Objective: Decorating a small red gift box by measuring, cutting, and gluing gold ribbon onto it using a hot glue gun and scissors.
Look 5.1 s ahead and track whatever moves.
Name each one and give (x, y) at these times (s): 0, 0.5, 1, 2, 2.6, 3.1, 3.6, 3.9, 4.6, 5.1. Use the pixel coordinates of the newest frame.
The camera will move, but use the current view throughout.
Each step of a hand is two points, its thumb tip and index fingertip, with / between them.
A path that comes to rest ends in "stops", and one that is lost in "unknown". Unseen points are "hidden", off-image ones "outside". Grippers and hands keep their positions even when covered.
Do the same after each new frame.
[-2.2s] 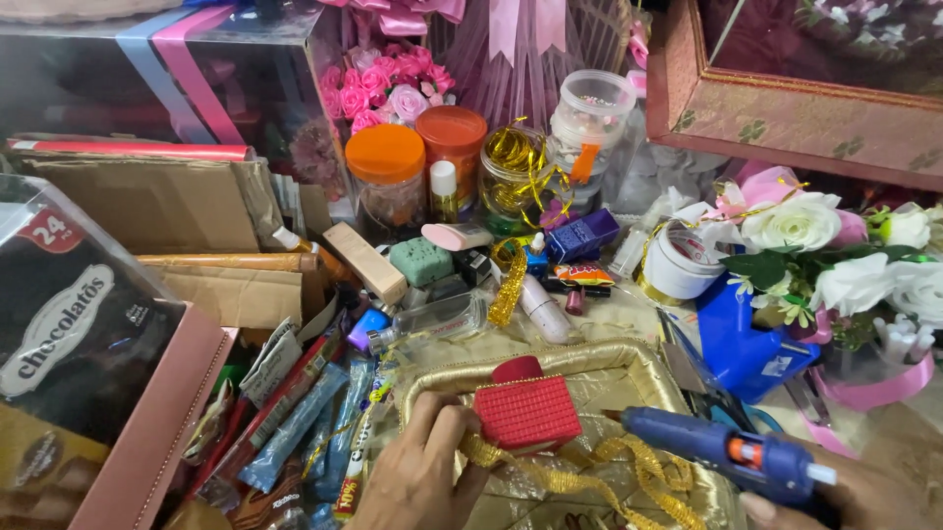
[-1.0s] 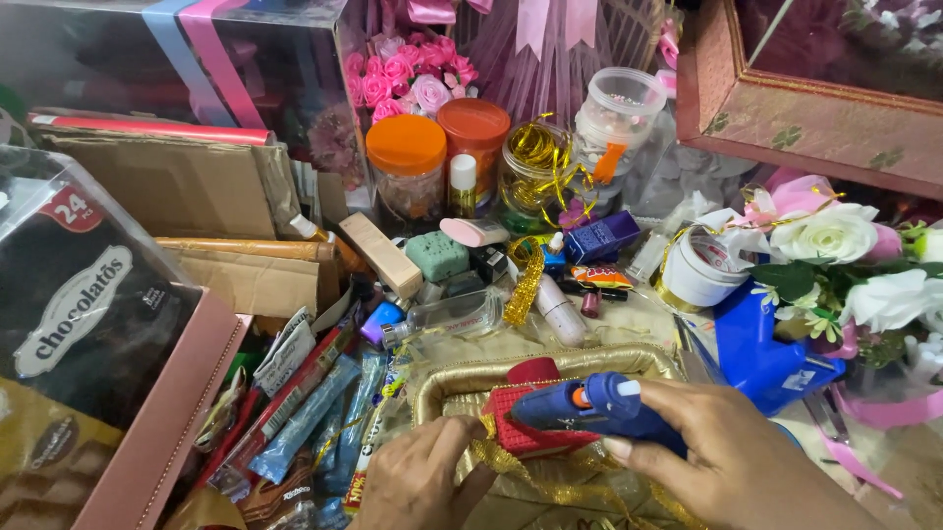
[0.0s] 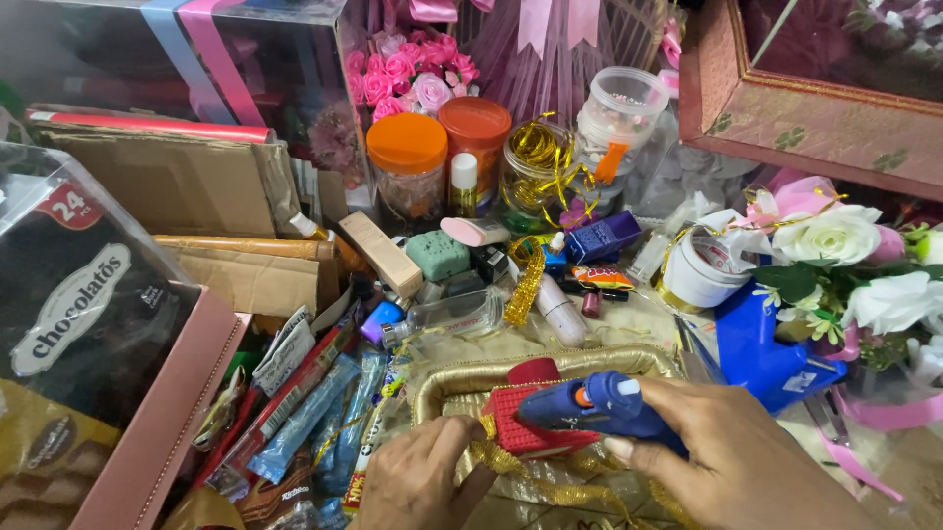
blue hot glue gun: (594, 408) (620, 407) (649, 401) (585, 420) (608, 417) (667, 413) (641, 413) (604, 412) (673, 411) (577, 421)
right hand: (608, 447)/(624, 435) (633, 445)/(650, 437) (668, 443)/(664, 405) (598, 461)/(582, 408) (622, 457)/(623, 415) (682, 457)/(680, 404) (655, 456)/(647, 404) (617, 451)/(620, 415) (688, 456)/(683, 392) (590, 459)/(577, 399)

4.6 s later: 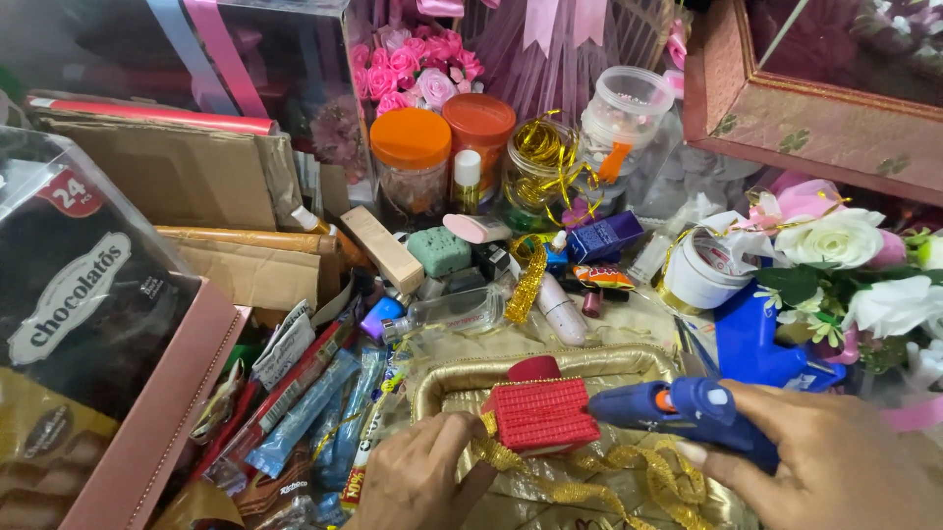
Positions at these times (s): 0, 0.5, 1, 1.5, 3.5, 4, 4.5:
blue hot glue gun: (675, 411) (581, 418) (595, 411) (636, 404) outside stops
left hand: (487, 462)/(474, 435) (488, 460)/(472, 435) (487, 459)/(473, 438) (491, 458)/(475, 432) (491, 453)/(479, 427) (510, 455)/(477, 424) (502, 448)/(478, 418)
right hand: (688, 456)/(684, 393) (590, 458)/(578, 398) (605, 453)/(600, 402) (654, 447)/(652, 408) unknown

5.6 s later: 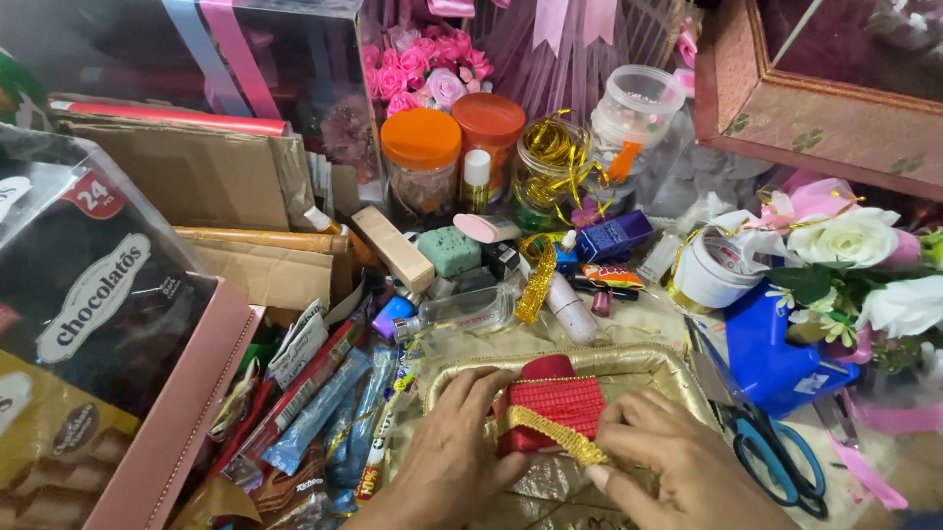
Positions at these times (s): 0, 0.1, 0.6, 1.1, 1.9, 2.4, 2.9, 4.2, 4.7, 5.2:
small red gift box: (551, 409) (553, 410) (554, 412) (556, 411) (554, 411) (563, 410) (569, 412) (595, 406) (562, 413) (556, 412)
long gold ribbon: (575, 442) (580, 432) (584, 414) (589, 409) (584, 411) (585, 409) (584, 411) (600, 409) (582, 410) (572, 411)
left hand: (536, 457)/(511, 374) (535, 459)/(511, 376) (526, 458)/(511, 379) (528, 457)/(509, 376) (525, 454)/(512, 376) (550, 469)/(520, 372) (574, 466)/(535, 409) (596, 422)/(573, 386) (552, 406)/(516, 355) (549, 405)/(518, 352)
right hand: (591, 470)/(585, 456) (597, 451)/(578, 434) (627, 409)/(625, 421) (628, 404)/(646, 428) (618, 404)/(613, 420) (616, 404)/(604, 414) (609, 406)/(585, 406) (607, 407)/(590, 419) (602, 407)/(589, 418) (616, 435)/(587, 402)

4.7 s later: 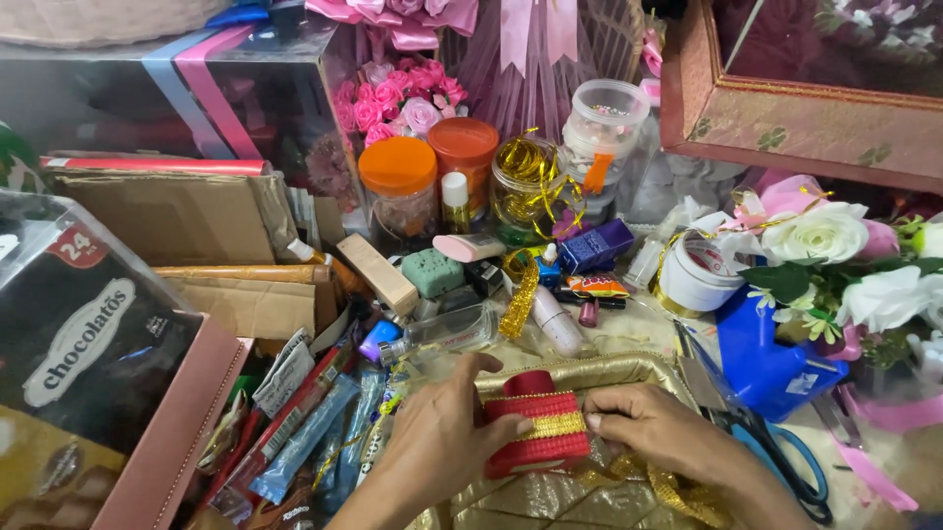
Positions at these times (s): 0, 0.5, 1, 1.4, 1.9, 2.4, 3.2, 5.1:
long gold ribbon: (563, 424) (549, 425) (540, 424) (549, 427) (559, 419) (569, 413) (579, 427) (616, 460)
left hand: (529, 421)/(494, 373) (525, 420)/(495, 369) (523, 423)/(495, 367) (524, 427)/(497, 368) (518, 420)/(485, 369) (499, 430)/(498, 368) (495, 446)/(497, 367) (502, 475)/(486, 398)
right hand: (586, 420)/(574, 432) (595, 447)/(564, 416) (598, 459)/(555, 423) (604, 457)/(558, 432) (603, 425)/(573, 410) (608, 392)/(578, 386) (585, 474)/(638, 454) unknown

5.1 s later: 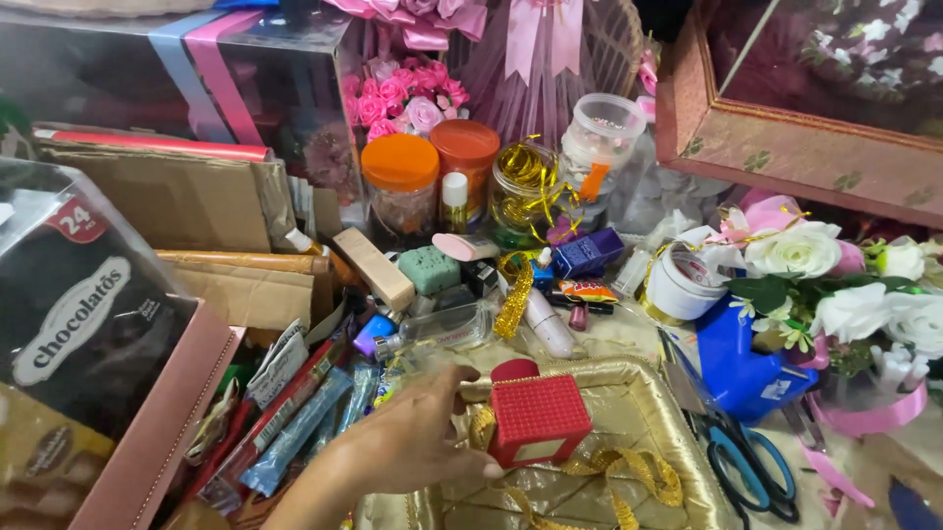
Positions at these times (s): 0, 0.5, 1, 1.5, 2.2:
blue hot glue gun: (914, 505) (650, 408) (576, 392) (572, 386) (624, 385)

